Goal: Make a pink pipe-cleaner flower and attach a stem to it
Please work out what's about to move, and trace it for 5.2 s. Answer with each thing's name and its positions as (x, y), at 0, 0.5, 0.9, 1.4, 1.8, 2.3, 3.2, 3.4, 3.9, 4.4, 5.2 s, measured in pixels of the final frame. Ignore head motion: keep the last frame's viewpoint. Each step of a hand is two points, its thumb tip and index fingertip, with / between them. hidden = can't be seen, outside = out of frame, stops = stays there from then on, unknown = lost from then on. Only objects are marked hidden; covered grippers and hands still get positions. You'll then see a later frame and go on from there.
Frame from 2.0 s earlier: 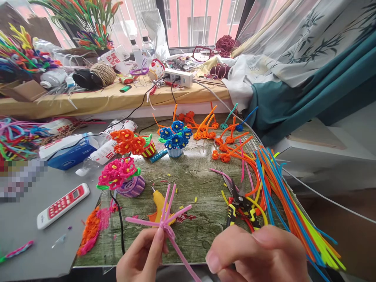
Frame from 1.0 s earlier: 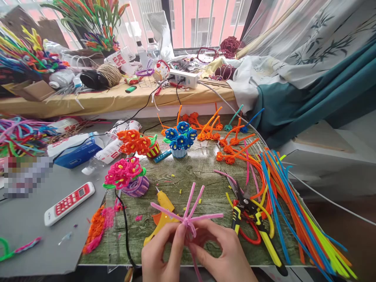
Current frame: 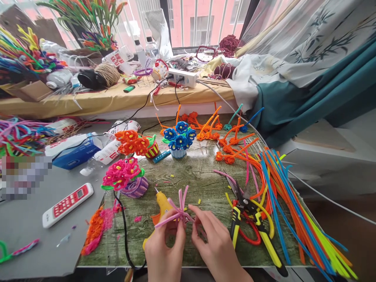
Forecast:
pink pipe-cleaner flower: (182, 214) (184, 216) (186, 221) (191, 227) (202, 216) (186, 214) (186, 221) (188, 223) (187, 218) (191, 222) (196, 230)
left hand: (183, 220)/(179, 211) (184, 223)/(185, 215) (182, 235)/(187, 222) (187, 246)/(194, 233) (188, 241)/(187, 225) (189, 217)/(189, 226) (188, 220)/(189, 223) (188, 222)/(190, 228) (188, 217)/(189, 220) (192, 221)/(191, 224) (194, 251)/(199, 256)
right hand: (196, 222)/(186, 209) (194, 221)/(185, 220) (196, 223)/(186, 226) (196, 227)/(194, 243) (197, 217)/(199, 233) (195, 232)/(190, 227) (187, 220)/(189, 236) (187, 221)/(191, 240) (199, 220)/(191, 227) (190, 220)/(189, 223) (195, 227)/(196, 230)

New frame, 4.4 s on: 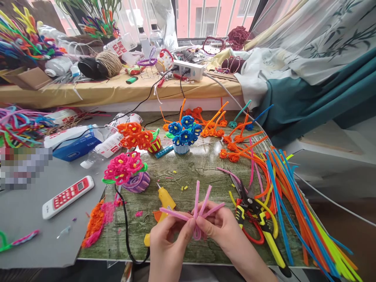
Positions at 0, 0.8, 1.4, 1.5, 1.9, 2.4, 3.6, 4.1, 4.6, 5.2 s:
pink pipe-cleaner flower: (196, 220) (202, 229) (202, 225) (202, 225) (200, 224) (200, 223) (198, 219) (197, 219) (203, 228) (210, 243)
left hand: (197, 219)/(195, 221) (201, 251)/(205, 256) (202, 231)/(194, 250) (203, 231)/(194, 250) (202, 229)/(196, 247) (202, 226)/(199, 242) (200, 217)/(197, 228) (201, 216)/(197, 225) (198, 229)/(203, 234) (213, 256)/(199, 226)
right hand: (195, 218)/(193, 221) (201, 225)/(201, 228) (202, 218)/(203, 224) (202, 219)/(203, 222) (198, 240)/(201, 223) (198, 231)/(199, 226) (194, 223)/(194, 224) (199, 218)/(195, 225) (199, 232)/(197, 236) (209, 249)/(205, 252)

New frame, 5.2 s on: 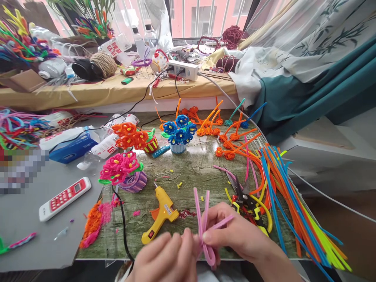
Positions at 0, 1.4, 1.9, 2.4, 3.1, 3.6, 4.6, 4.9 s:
pink pipe-cleaner flower: (203, 238) (206, 232) (213, 248) (206, 225) (198, 220) (199, 223) (198, 235) (195, 235)
left hand: (205, 250)/(192, 222) (192, 244)/(203, 237) (179, 249)/(202, 252) (182, 223)/(191, 222) (198, 219)/(194, 234) (196, 223)/(193, 237) (172, 243)/(187, 250) (190, 270)/(202, 274)
right hand: (201, 244)/(199, 247) (199, 234)/(205, 234) (212, 249)/(213, 252) (205, 226)/(207, 231) (202, 218)/(200, 219) (196, 224)/(195, 225) (200, 238)/(194, 240) (196, 237)/(192, 240)

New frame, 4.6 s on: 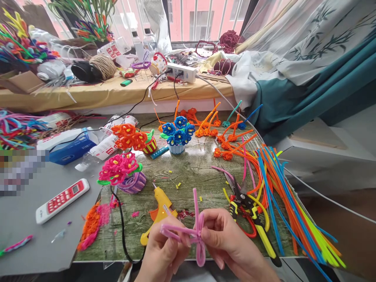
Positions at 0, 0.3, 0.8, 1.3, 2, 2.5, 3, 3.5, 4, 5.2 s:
pink pipe-cleaner flower: (197, 233) (194, 233) (195, 226) (193, 224) (194, 223) (193, 220) (194, 217) (191, 215) (193, 216) (197, 220)
left hand: (171, 241)/(186, 248) (188, 266)/(201, 270) (191, 234)/(192, 247) (188, 231)/(191, 237) (192, 224)/(191, 235) (194, 220)/(192, 226) (194, 218)/(188, 217) (192, 215)/(189, 219) (195, 216)/(193, 222) (201, 220)/(198, 226)
right hand: (198, 236)/(193, 238) (194, 235)/(191, 238) (196, 222)/(196, 229) (192, 229)/(191, 226) (192, 227)/(193, 226) (191, 235)/(190, 224) (192, 230)/(192, 221) (189, 230)/(191, 219) (190, 221)/(191, 219) (195, 225)/(194, 216)

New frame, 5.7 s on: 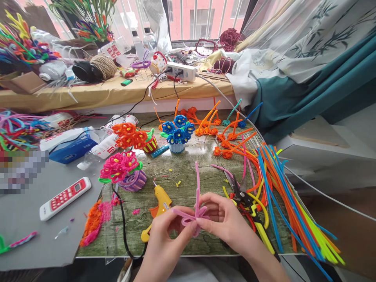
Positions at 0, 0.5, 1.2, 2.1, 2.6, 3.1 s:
pink pipe-cleaner flower: (196, 219) (194, 222) (195, 223) (193, 225) (201, 243) (205, 223)
left hand: (200, 221)/(199, 222) (200, 221)/(196, 232) (202, 223)/(195, 232) (182, 239)/(193, 235) (182, 258)/(202, 255) (202, 229)/(206, 233)
right hand: (192, 229)/(196, 212) (191, 232)/(193, 226) (193, 229)/(195, 227) (187, 236)/(193, 228) (200, 251)/(203, 247) (203, 226)/(207, 225)

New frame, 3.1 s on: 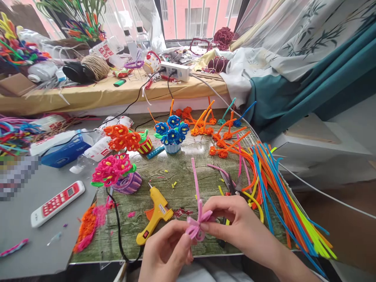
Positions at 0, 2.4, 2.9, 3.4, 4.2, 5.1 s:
pink pipe-cleaner flower: (198, 226) (204, 255) (188, 231) (188, 223) (186, 232) (189, 228)
right hand: (195, 229)/(200, 227) (203, 267)/(204, 255) (188, 234)/(189, 225) (178, 241)/(184, 243) (182, 246)/(198, 262) (189, 232)/(203, 241)

